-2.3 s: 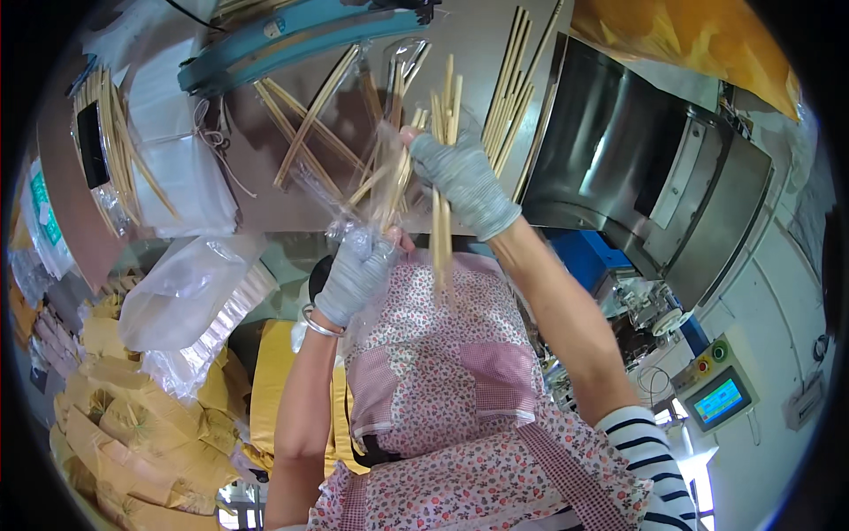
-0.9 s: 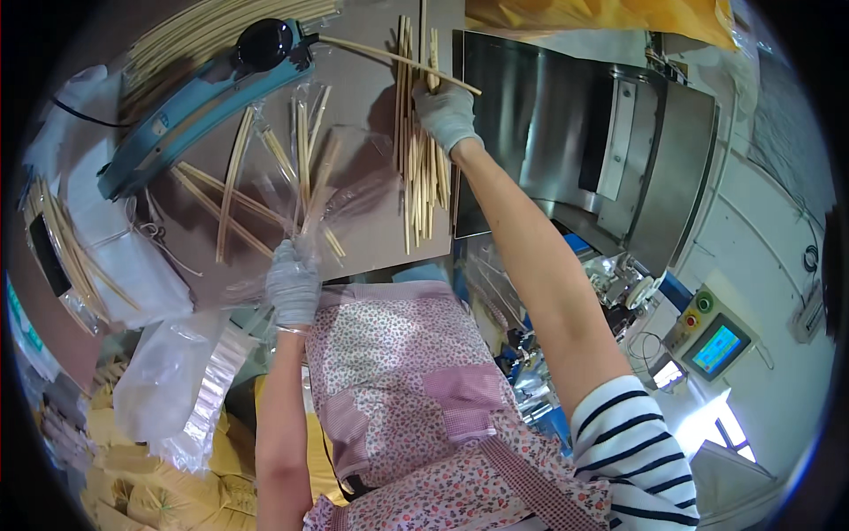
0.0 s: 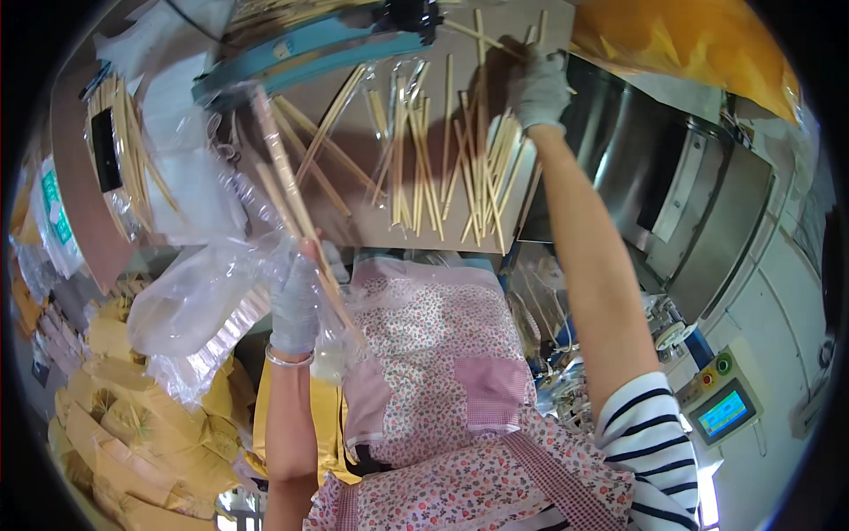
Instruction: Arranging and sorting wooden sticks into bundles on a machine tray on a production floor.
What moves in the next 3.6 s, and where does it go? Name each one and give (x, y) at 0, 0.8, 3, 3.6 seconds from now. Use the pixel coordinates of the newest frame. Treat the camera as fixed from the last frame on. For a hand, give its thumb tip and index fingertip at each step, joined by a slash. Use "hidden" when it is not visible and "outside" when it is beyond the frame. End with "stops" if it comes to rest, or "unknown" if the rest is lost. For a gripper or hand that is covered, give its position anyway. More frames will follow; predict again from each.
bunch of clear plastic wrappers: (285, 252) (341, 320) (330, 496) (400, 486)
few wooden sticks: (511, 53) (414, 298) hidden hidden
left hand: (311, 241)/(321, 229) (398, 333)/(408, 334) (426, 490)/(420, 481) (453, 490)/(459, 462)
right hand: (524, 65)/(534, 49) (397, 281)/(405, 285) unknown

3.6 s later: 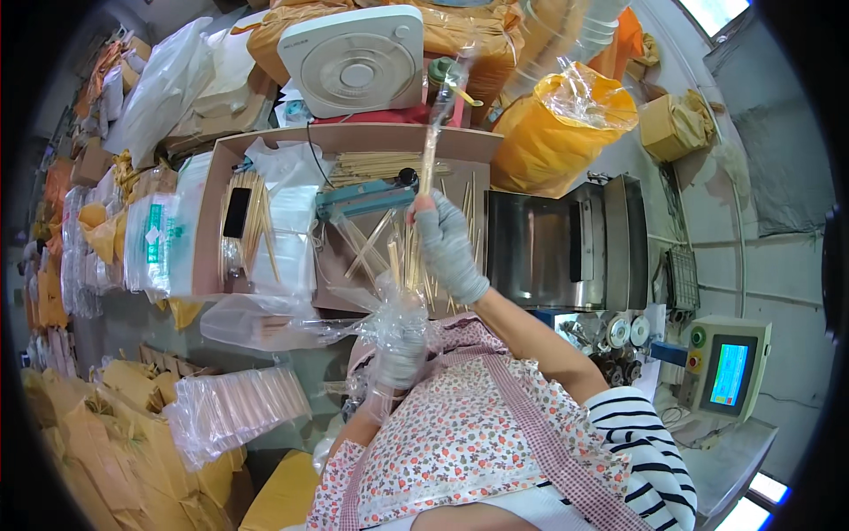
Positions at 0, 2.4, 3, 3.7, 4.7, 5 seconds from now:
bunch of clear plastic wrappers: (391, 312) (346, 294) (369, 351) (309, 379) (380, 251) (361, 243)
few wooden sticks: (430, 173) (395, 212) (392, 302) (466, 159) hidden hidden
bundle of wooden sticks: hidden hidden (386, 254) (386, 254) (414, 235) (391, 237)
left hand: (417, 301)/(424, 306) (380, 292)/(393, 296) (410, 339)/(412, 339) (310, 354)/(317, 352) (400, 243)/(394, 246) (382, 239)/(381, 240)
right hand: (419, 198)/(412, 221) (385, 223)/(378, 209) (384, 316)/(385, 318) (471, 105)/(466, 121) (417, 257)/(428, 255) (392, 273)/(393, 279)

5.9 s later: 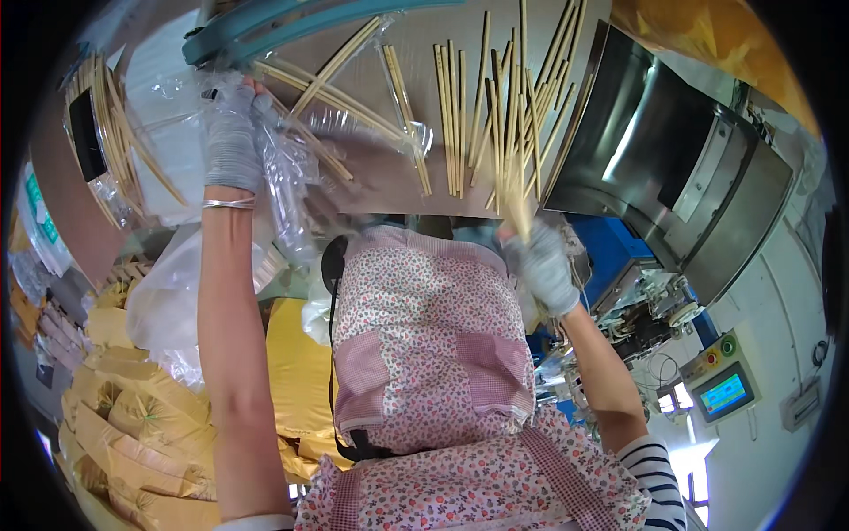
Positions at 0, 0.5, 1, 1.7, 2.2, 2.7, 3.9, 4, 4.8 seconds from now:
bunch of clear plastic wrappers: (259, 139) (263, 126) (241, 155) (151, 251) (297, 139) (319, 119) (371, 318) (380, 324) (335, 340)
bundle of wooden sticks: (515, 199) (352, 123) (397, 179) (447, 177) (412, 108) (418, 155) (412, 168) (403, 164) (350, 269)
left hand: (248, 81)/(251, 78) (295, 90)/(293, 89) (256, 107)/(270, 101) (114, 220)/(123, 213) (349, 128)/(346, 123) (360, 89)/(370, 90) (393, 320)/(395, 295) (405, 326)/(408, 302) (362, 310)/(381, 316)
right hand: (491, 240)/(492, 233) (388, 147)/(391, 120) (378, 243)/(392, 238) (422, 228)/(435, 216) (416, 154)/(436, 134) (426, 210)/(425, 222) (429, 205)/(414, 210) (405, 206)/(390, 209) (363, 300)/(369, 301)

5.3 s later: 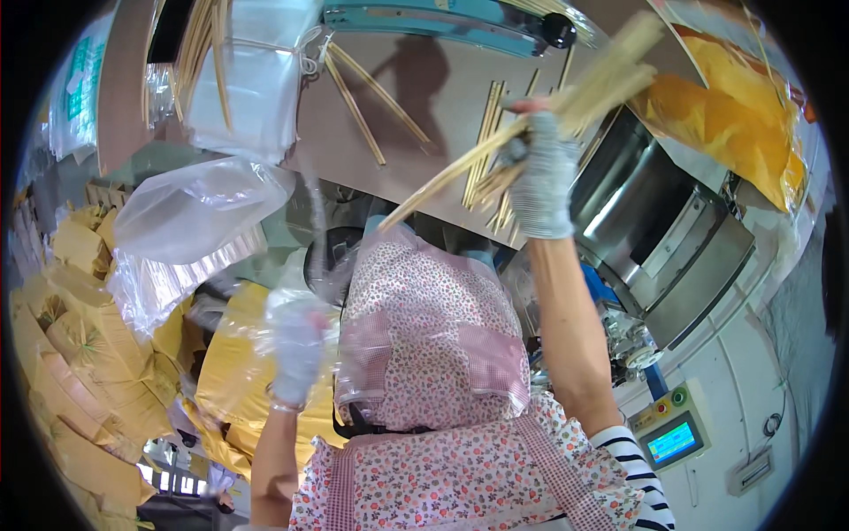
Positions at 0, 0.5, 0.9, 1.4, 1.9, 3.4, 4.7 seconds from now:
bunch of clear plastic wrappers: (285, 332) (312, 184) (330, 120) (316, 151) (260, 331) (264, 399) (299, 23)
bundle of wooden sticks: (564, 113) (371, 110) (362, 111) (436, 216) (471, 342) (516, 456) (564, 145)
left hand: (313, 318)/(317, 319) (327, 158)/(320, 156) (347, 120)/(347, 110) (373, 131)/(398, 125) (402, 298)/(400, 276) (326, 372)/(315, 337) (335, 47)/(340, 26)
right hand: (535, 103)/(517, 114) (387, 132)/(408, 113) (364, 157)/(371, 147) (434, 322)/(442, 308) (464, 407)/(453, 383) (508, 487)/(500, 451) (536, 162)/(538, 166)

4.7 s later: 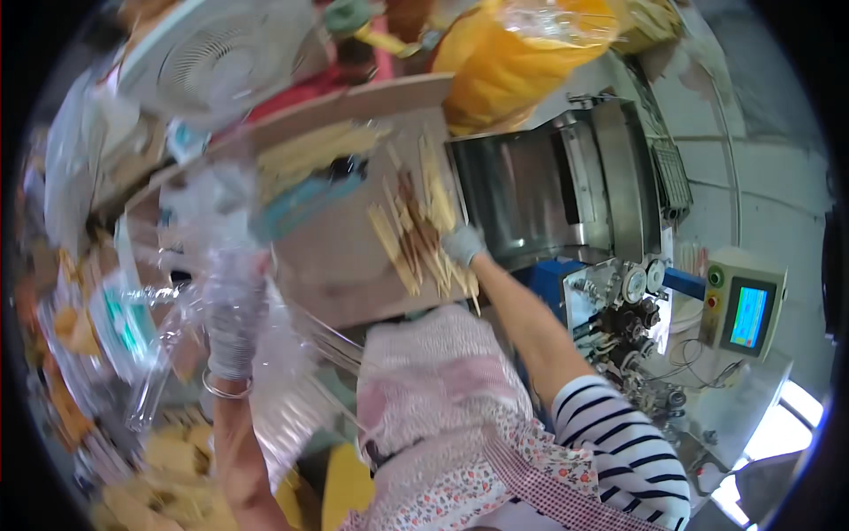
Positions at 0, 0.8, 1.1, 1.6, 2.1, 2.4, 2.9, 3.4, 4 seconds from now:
bunch of clear plastic wrappers: (225, 279) (523, 18) (504, 19) (552, 16) hidden hidden hidden hidden hidden
pile of wooden sticks: (411, 239) (411, 239) (411, 239) (411, 239) (411, 239) (411, 239) (404, 237) (364, 245) (381, 241)
bundle of wooden sticks: (440, 206) (411, 233) (410, 233) (417, 222) (431, 227) (431, 205) (437, 205) hidden hidden
left hand: (239, 281)/(234, 275) (560, 36)/(562, 16) (500, 27)/(495, 19) outside (377, 239)/(374, 242) (375, 245)/(348, 229) (336, 215)/(316, 204) (361, 255)/(325, 231) (390, 239)/(353, 211)
right hand: (431, 234)/(440, 234) (423, 264)/(430, 267) (413, 264)/(419, 264) (424, 256)/(430, 251) (436, 256)/(443, 251) (439, 238)/(448, 225) (435, 228)/(455, 209) (387, 259)/(413, 232) (402, 247)/(411, 232)

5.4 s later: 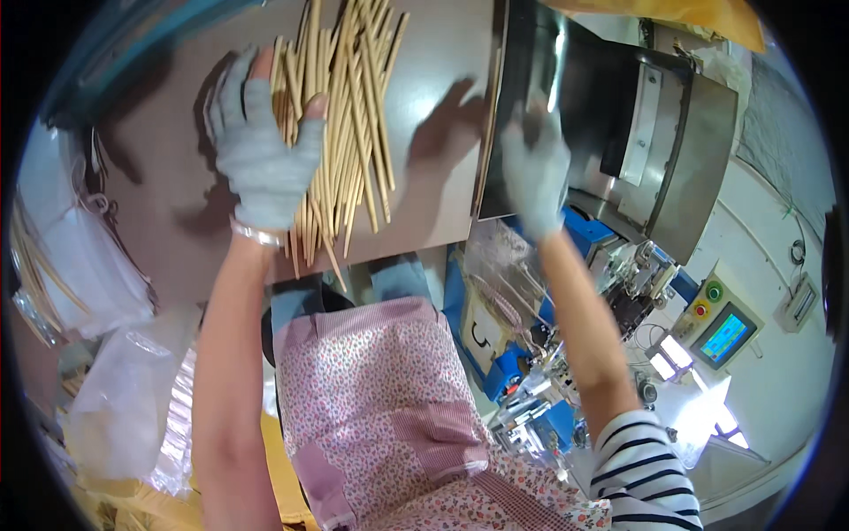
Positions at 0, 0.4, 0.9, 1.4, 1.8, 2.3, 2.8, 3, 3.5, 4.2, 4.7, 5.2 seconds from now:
pile of wooden sticks: (338, 133) (318, 105) (318, 105) (318, 105) (318, 105) (319, 124) (323, 109) (317, 116) (321, 125) (329, 98) (330, 88) (326, 75)
single wooden stick: (487, 133) (487, 133) (480, 139) (473, 145) (445, 111) (439, 103) hidden hidden hidden hidden hidden hidden
left hand: (330, 99)/(286, 50) (486, 51)/(492, 33) (481, 83)/(483, 67) (463, 80)/(451, 58) (327, 101)/(296, 67) (348, 267)/(342, 201) (302, 187)/(283, 137) (269, 125)/(215, 90) (276, 134)/(245, 141) (331, 123)/(242, 87) (317, 126)/(221, 134) (317, 120)/(227, 148)
right hand: (511, 127)/(525, 110) (460, 220)/(446, 216) (456, 224)/(443, 214) (445, 241)/(470, 222) (449, 225)/(480, 205) (364, 175)/(434, 121) (412, 144)/(436, 122) (414, 145)/(430, 129) (395, 173)/(403, 163) (376, 177)/(389, 168) (376, 167)/(389, 160) (398, 142)/(412, 133)

